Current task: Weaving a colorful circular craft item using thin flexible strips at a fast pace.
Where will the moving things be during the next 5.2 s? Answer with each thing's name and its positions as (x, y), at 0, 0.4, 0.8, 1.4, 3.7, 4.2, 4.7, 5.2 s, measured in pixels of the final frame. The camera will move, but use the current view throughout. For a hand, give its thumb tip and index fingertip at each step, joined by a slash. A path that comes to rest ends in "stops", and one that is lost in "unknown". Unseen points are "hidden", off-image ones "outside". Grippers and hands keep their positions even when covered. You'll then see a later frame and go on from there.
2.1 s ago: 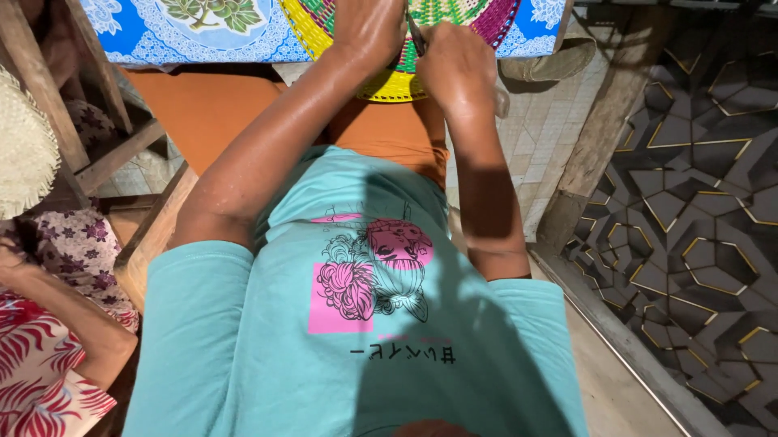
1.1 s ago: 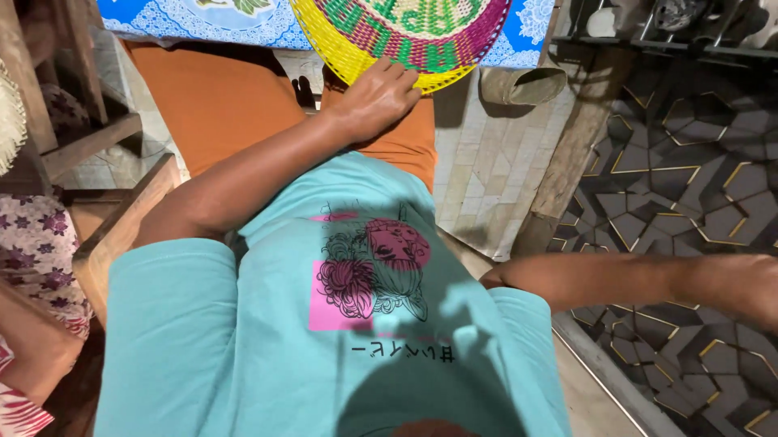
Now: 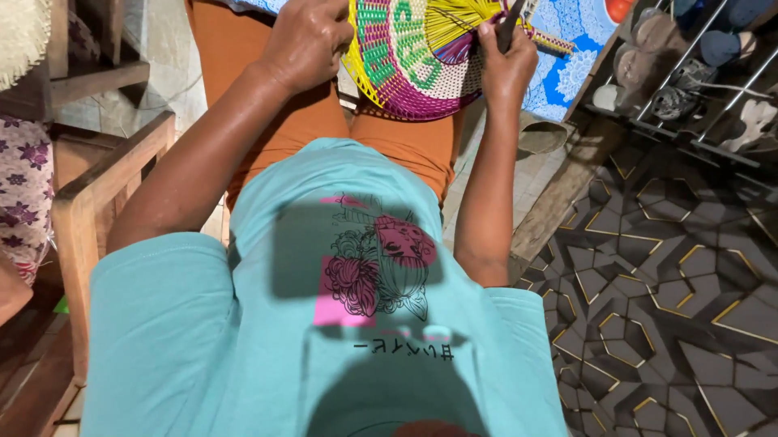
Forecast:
colorful round woven fan: (435, 39) (447, 50) stops
small dark knife: (511, 22) (530, 37) (513, 27) (489, 30) (506, 26) (498, 26) (494, 28) (490, 29)
thin green strip: hidden hidden hidden (551, 32) (553, 42) (552, 94) (541, 85) (536, 82)
left hand: (326, 39)/(324, 48) (365, 35)/(367, 33) (403, 26)/(421, 23) (399, 34)/(427, 26) (399, 28)/(404, 35) (395, 21)/(393, 32) stops
right hand: (483, 25)/(484, 41) (502, 36)/(504, 63) (493, 26)/(513, 56) (485, 34)/(497, 58) (477, 19)/outside (470, 23)/outside (465, 26)/outside (465, 24)/(478, 5)

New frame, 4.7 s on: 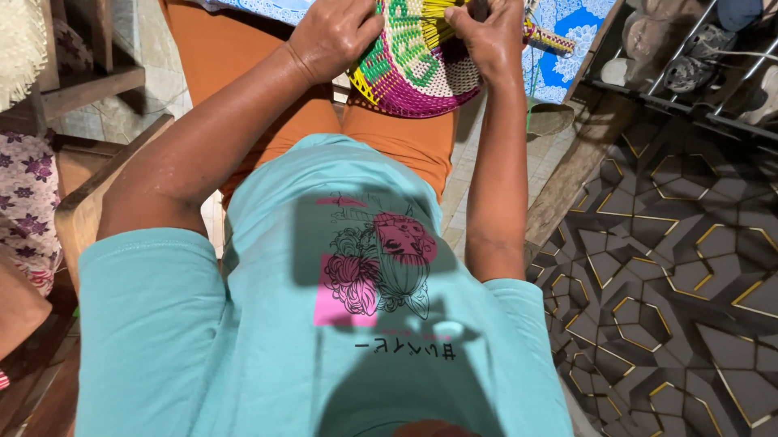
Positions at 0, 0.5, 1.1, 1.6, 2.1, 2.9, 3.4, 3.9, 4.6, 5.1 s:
small dark knife: (479, 8) (475, 10) (478, 8) (474, 3) outside outside outside (448, 4) outside outside
thin green strip: (532, 67) (527, 64) hidden hidden hidden (425, 4) (407, 9) (390, 13) (404, 11) (339, 19)

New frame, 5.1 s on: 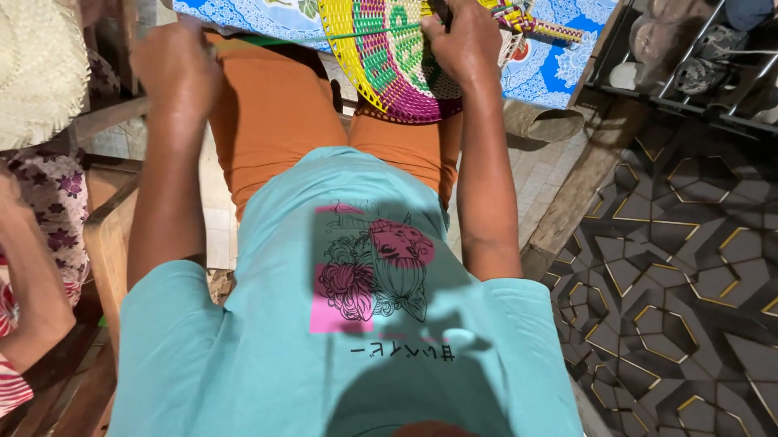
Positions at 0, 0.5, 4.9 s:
left hand: (203, 45)/(209, 44) (383, 22)/(377, 4) (358, 23)/(356, 25)
right hand: (424, 20)/(435, 8) (427, 16)/(438, 6) (417, 52)/(413, 27)

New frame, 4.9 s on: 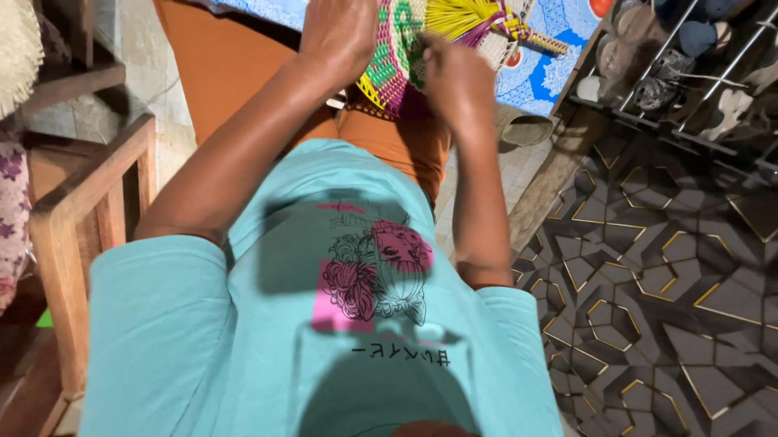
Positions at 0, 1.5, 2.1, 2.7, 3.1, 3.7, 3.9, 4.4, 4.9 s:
small dark knife: hidden hidden (468, 21) (505, 12) stops
thin green strip: hidden hidden (538, 20) (464, 2) hidden hidden hidden hidden (447, 21)
left hand: (367, 20)/(366, 21) (389, 22)/(411, 19) (387, 26)/(408, 21) (386, 26)/(410, 20) (387, 30)/(415, 20) (386, 28)/(410, 19) stops
right hand: (426, 55)/(423, 29) (527, 29)/(539, 59) (469, 34)/(481, 49) (481, 11)/(496, 36) (479, 7)/(501, 31) (473, 10)/(497, 36) (473, 9)/(494, 30) (472, 10)/(488, 26) (468, 12)/(477, 20)

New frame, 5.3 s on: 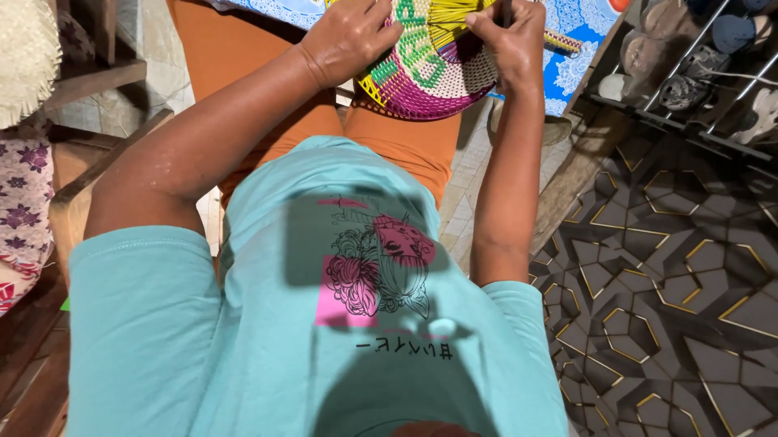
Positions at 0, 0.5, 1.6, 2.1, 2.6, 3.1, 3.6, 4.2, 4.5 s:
small dark knife: (502, 13) (496, 13) (490, 6) (462, 9) stops
thin green strip: (444, 23) (438, 26) (432, 17) (426, 17) (420, 18) (417, 18) (381, 19) (325, 15) (305, 17)
right hand: (467, 15)/(481, 28) (461, 18)/(477, 28) (463, 8)/(478, 17) (432, 11)/outside (441, 6)/outside (444, 9)/outside (444, 9)/outside stops

